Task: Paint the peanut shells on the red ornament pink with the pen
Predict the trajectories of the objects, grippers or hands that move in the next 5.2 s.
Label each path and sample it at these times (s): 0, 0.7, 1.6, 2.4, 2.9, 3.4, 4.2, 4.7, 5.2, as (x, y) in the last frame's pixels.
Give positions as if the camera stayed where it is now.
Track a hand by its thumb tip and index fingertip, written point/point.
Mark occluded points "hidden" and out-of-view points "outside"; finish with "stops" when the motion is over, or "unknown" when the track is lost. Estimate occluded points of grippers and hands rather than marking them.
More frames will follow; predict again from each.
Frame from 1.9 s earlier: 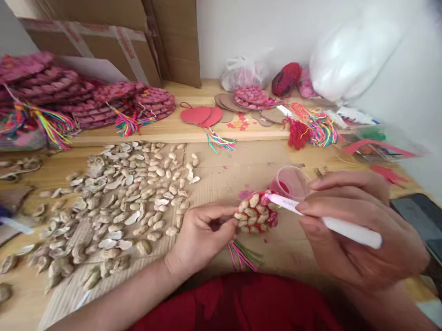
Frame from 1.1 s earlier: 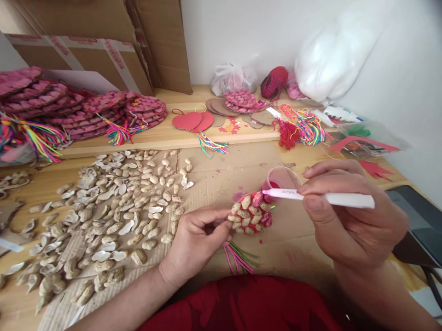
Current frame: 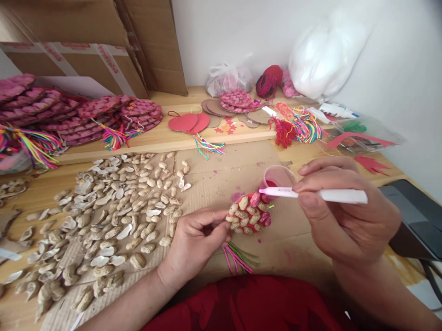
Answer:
white pen with pink tip: (312, 194) (311, 193) (310, 191) (308, 199) (303, 208) (298, 205) (296, 200) (296, 195) (298, 199)
right hand: (297, 194)/(301, 195) (298, 194)/(302, 194) (295, 192)/(297, 193) (288, 197)/(295, 196) (286, 209)/(290, 208) (282, 204)/(287, 202) (282, 200)/(286, 197) stops

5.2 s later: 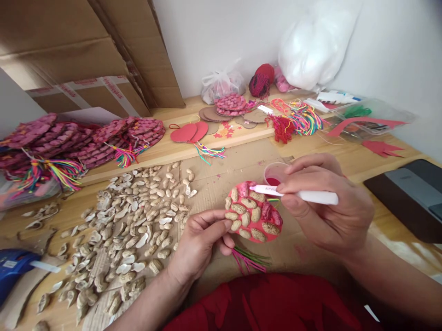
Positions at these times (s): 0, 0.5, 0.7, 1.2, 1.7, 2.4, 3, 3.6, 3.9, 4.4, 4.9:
white pen with pink tip: (293, 194) (285, 198) (287, 202) (288, 193) (288, 185) (291, 193) (292, 191) (289, 197) (276, 206) stops
right hand: (280, 194)/(282, 193) (273, 200)/(275, 199) (273, 202)/(274, 200) (276, 195)/(276, 192) (280, 189)/(278, 186) (280, 195)/(279, 192) (280, 194)/(281, 190) (274, 198)/(277, 196) (263, 209)/(267, 205) (262, 208)/(264, 204) (265, 206)/(267, 204)

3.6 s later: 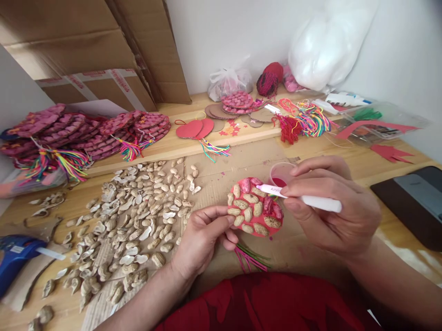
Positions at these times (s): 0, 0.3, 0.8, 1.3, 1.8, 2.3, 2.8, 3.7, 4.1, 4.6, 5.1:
white pen with pink tip: (298, 197) (284, 205) (282, 205) (284, 205) (304, 192) (299, 185) (299, 191) (300, 168) (290, 172) stops
right hand: (282, 197)/(286, 195) (269, 208)/(274, 204) (269, 207)/(272, 203) (272, 205)/(275, 203) (289, 193)/(290, 188) (288, 188)/(287, 183) (288, 193)/(287, 191) (291, 166)/(296, 167) (280, 171)/(282, 170) (285, 171)/(292, 173) (281, 172)/(289, 174)

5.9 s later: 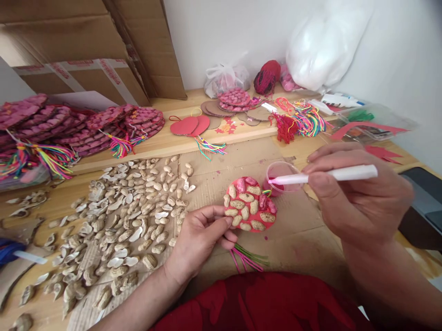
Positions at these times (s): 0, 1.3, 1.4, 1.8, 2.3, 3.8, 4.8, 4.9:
white pen with pink tip: (322, 177) (286, 206) (287, 204) (289, 201) (293, 199) (308, 192) stops
right hand: (304, 174)/(309, 173) (270, 209)/(274, 203) (269, 207)/(273, 199) (270, 204)/(274, 196) (274, 199)/(277, 195) (287, 192)/(292, 190) (290, 192)/(294, 191) (292, 190)/(297, 191)

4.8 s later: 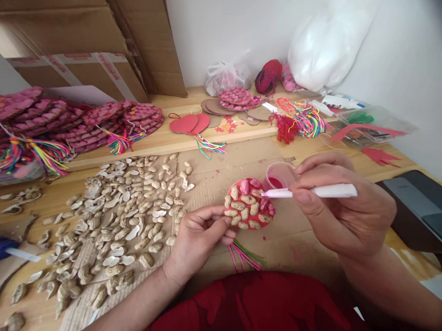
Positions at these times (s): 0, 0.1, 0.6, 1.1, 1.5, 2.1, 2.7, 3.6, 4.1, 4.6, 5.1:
white pen with pink tip: (309, 192) (312, 191) (314, 192) (306, 188) (311, 189) (317, 186) (316, 186) (301, 169) (288, 171) (288, 171) (332, 175)
right hand: (291, 192)/(296, 191) (293, 190)/(298, 191) (296, 191)/(301, 191) (291, 189)/(295, 188) (295, 188)/(299, 188) (299, 185)/(302, 185) (300, 185)/(303, 186) (292, 164)/(296, 170) (280, 169)/(281, 170) (277, 173)/(278, 171) (320, 171)/(321, 172)

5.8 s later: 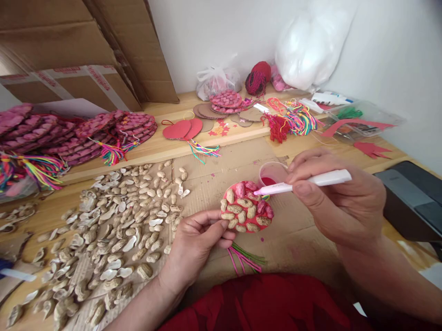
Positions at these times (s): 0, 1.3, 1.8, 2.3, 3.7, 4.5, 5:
right hand: (291, 184)/(291, 187) (283, 190)/(285, 189) (294, 184)/(296, 187) (300, 183)/(300, 188) (291, 189)/(291, 190) (297, 189)/(294, 192) (299, 184)/(296, 188)

